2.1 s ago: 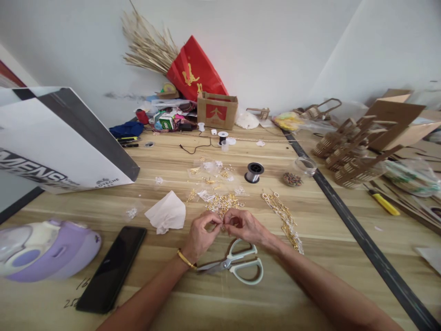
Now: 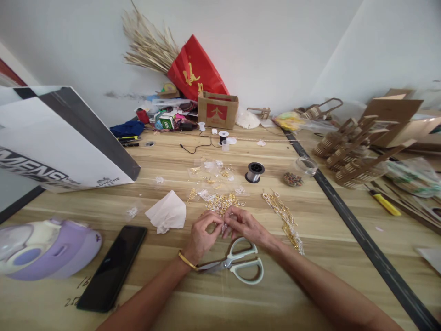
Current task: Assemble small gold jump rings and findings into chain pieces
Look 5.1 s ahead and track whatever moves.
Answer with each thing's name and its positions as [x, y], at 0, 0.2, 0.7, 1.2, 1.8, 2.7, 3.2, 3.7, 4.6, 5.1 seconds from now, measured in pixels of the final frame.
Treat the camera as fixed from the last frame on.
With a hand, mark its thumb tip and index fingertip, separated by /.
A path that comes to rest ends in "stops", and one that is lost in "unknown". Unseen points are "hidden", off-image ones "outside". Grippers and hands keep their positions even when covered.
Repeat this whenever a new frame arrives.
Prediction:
right hand: [225, 219]/[226, 223] [225, 219]/[226, 222] [225, 219]/[226, 222] [225, 217]/[225, 222] [222, 223]/[224, 224] [227, 215]/[228, 219] [228, 218]/[229, 223] [230, 228]/[222, 227] [226, 223]/[227, 228] [225, 225]/[227, 230]

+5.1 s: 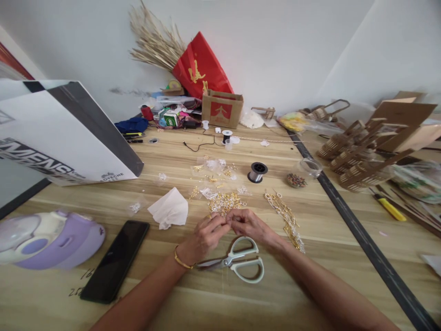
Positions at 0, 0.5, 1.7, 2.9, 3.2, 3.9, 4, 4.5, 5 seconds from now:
left hand: [224, 229]/[232, 229] [228, 232]/[230, 231] [224, 227]/[227, 227] [224, 227]/[229, 226] [226, 223]/[228, 225] [226, 222]/[225, 219] stops
right hand: [228, 223]/[229, 228] [228, 221]/[228, 227] [228, 221]/[231, 227] [229, 220]/[231, 227] [229, 220]/[227, 216] [228, 224]/[227, 224] stops

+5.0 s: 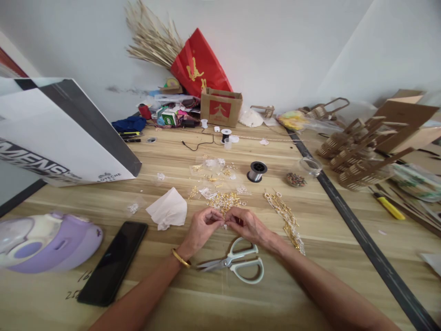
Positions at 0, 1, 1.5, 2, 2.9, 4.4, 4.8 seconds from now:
left hand: [225, 222]/[222, 219] [226, 224]/[226, 224] [225, 221]/[225, 223] [223, 218]/[222, 221] stops
right hand: [228, 224]/[227, 225] [229, 220]/[230, 224] [226, 223]/[228, 226] [229, 218]/[230, 220] [231, 216]/[231, 220] [228, 224]/[227, 225] [231, 221]/[229, 223]

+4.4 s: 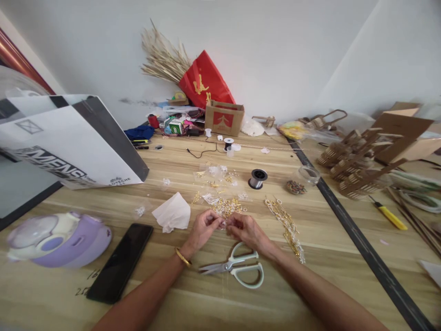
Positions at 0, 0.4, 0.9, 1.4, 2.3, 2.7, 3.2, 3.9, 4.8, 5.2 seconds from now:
left hand: [225, 219]/[221, 222] [223, 219]/[221, 223] [220, 223]/[221, 227] [220, 221]/[220, 225] [226, 222]/[225, 224] [230, 230]/[228, 225] [230, 230]/[226, 231] [227, 228]/[226, 228] [229, 228]/[225, 230] [229, 230]/[226, 235]

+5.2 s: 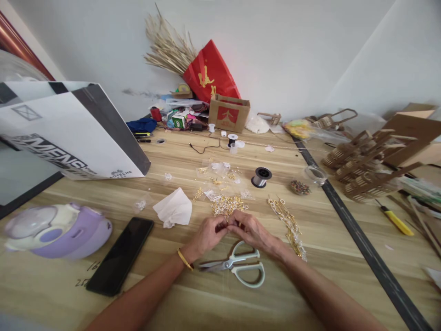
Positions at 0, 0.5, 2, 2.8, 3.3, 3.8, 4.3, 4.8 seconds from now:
left hand: [231, 228]/[228, 233] [232, 225]/[229, 231] [231, 222]/[227, 227] [229, 222]/[226, 226] [229, 222]/[228, 226] stops
right hand: [229, 228]/[231, 230] [232, 221]/[227, 218] [233, 227]/[229, 231] [231, 223]/[228, 224] stops

